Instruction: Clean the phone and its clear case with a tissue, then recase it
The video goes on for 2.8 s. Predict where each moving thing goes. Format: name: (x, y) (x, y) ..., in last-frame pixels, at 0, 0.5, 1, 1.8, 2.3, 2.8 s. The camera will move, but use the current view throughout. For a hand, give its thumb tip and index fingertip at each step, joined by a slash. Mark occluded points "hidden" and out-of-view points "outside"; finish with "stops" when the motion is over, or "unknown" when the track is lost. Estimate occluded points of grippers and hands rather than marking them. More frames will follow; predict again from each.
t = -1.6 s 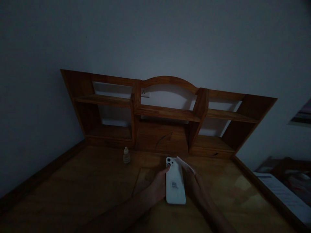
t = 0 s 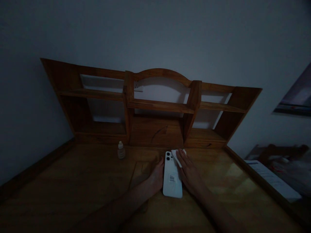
white tissue: (178, 157) (173, 161) (176, 158) (173, 165) (168, 173) (170, 182)
left hand: (168, 158)/(177, 161) (167, 159)/(175, 159) (166, 157)/(176, 160) (166, 158)/(174, 161) (166, 160)/(172, 165) (167, 160)/(174, 166)
right hand: (181, 166)/(177, 152) (176, 171)/(169, 157) (177, 169)/(171, 155) (174, 178)/(166, 164) (171, 179)/(163, 173) (174, 181)/(165, 186)

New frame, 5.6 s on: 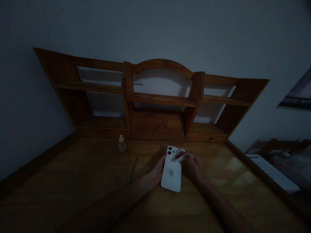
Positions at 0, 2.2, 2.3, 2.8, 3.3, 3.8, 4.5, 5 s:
white tissue: (181, 156) (177, 155) (178, 155) (177, 156) (175, 157) (170, 159) (176, 157) (178, 156)
right hand: (186, 156)/(178, 156) (179, 161)/(175, 150) (178, 161)/(174, 151) (178, 164)/(172, 153) (174, 166)/(168, 157) (173, 168)/(167, 155) (175, 164)/(169, 156) (179, 162)/(173, 153)

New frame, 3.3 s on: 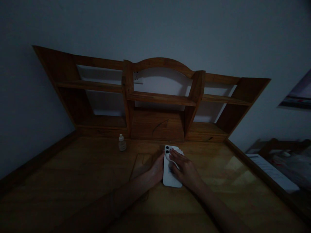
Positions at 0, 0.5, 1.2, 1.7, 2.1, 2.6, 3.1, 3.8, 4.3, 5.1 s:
white tissue: (174, 157) (170, 158) (175, 156) (178, 155) (177, 154) (176, 156) (171, 165) (178, 195) (180, 187) (182, 176)
left hand: (169, 151)/(176, 153) (168, 151)/(176, 152) (168, 151)/(176, 152) (168, 150)/(176, 154) (168, 151)/(175, 155) (166, 149)/(175, 153) (167, 150)/(173, 157) (170, 155)/(177, 160) stops
right hand: (174, 165)/(168, 156) (173, 167)/(166, 154) (175, 164)/(169, 155) (178, 161)/(173, 152) (177, 161)/(173, 150) (177, 162)/(172, 153) (173, 167)/(166, 163) (183, 191)/(177, 192) unknown

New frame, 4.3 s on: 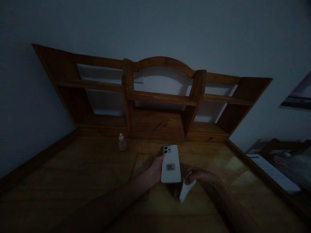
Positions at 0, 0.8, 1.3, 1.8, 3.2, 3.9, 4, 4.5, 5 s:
white smartphone: (171, 164) (170, 165) (170, 169) (171, 173) (175, 182) (175, 165) (174, 165) (173, 165) (173, 163)
white tissue: (180, 187) (182, 176) (184, 167) (188, 158) (175, 155) (168, 170) (169, 172) (169, 177) (176, 174)

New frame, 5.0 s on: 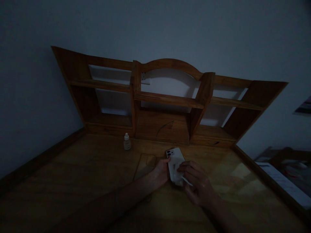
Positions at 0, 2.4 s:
right hand: (186, 184)/(178, 177) (180, 190)/(171, 184)

